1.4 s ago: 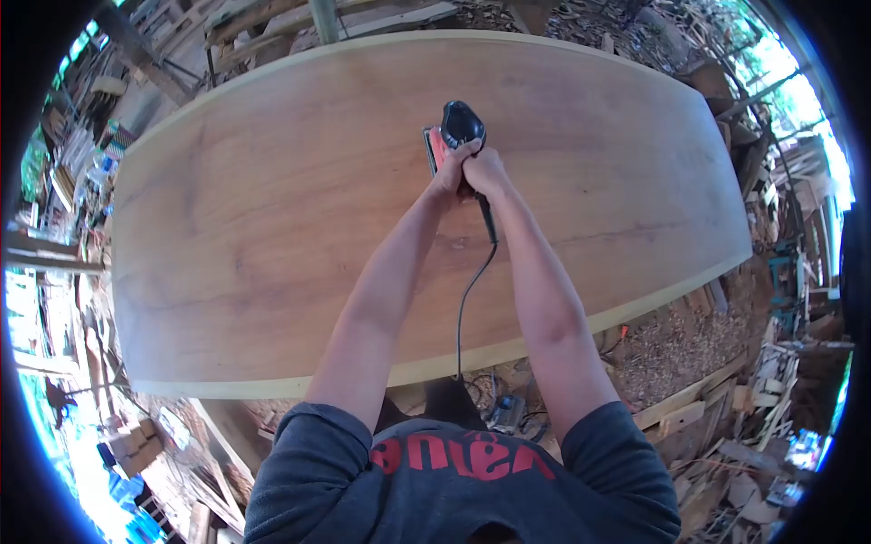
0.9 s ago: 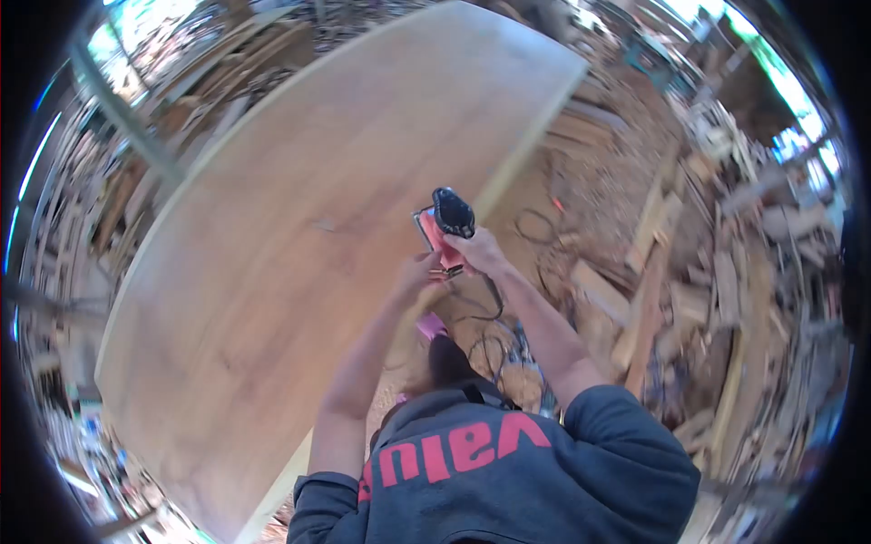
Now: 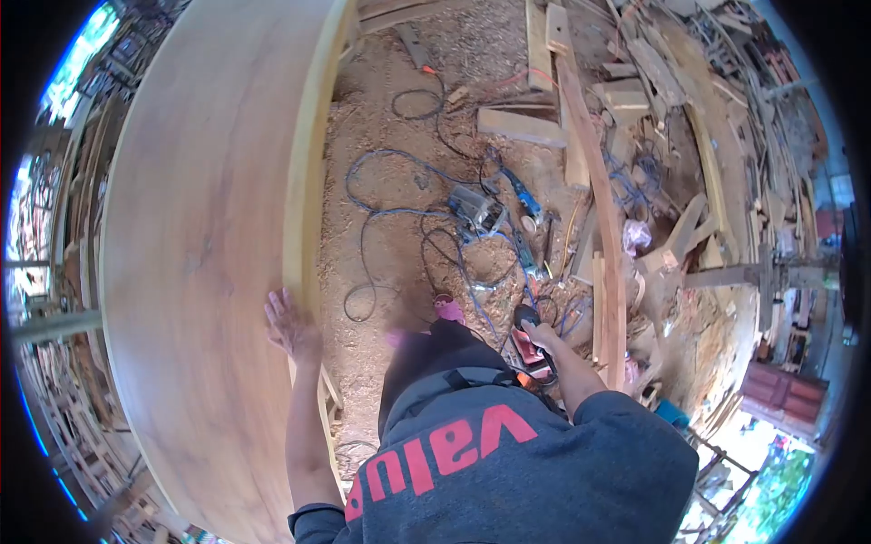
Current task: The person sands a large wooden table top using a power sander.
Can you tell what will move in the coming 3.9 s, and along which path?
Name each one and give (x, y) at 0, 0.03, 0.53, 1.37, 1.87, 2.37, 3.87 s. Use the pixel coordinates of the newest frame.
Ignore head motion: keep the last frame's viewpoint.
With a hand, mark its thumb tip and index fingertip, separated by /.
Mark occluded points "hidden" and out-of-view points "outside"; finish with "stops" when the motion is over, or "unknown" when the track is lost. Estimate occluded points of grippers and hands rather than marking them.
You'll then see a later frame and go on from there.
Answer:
red and black power sander: (531, 343) (530, 340) (515, 280) (501, 256) (492, 265) (491, 265) hidden
right hand: (520, 322)/(529, 342) (520, 319)/(530, 341) (496, 290)/(510, 280) (493, 275)/(497, 271) (483, 285)/(488, 280) (471, 319)/(474, 309) (362, 455)/(360, 447)

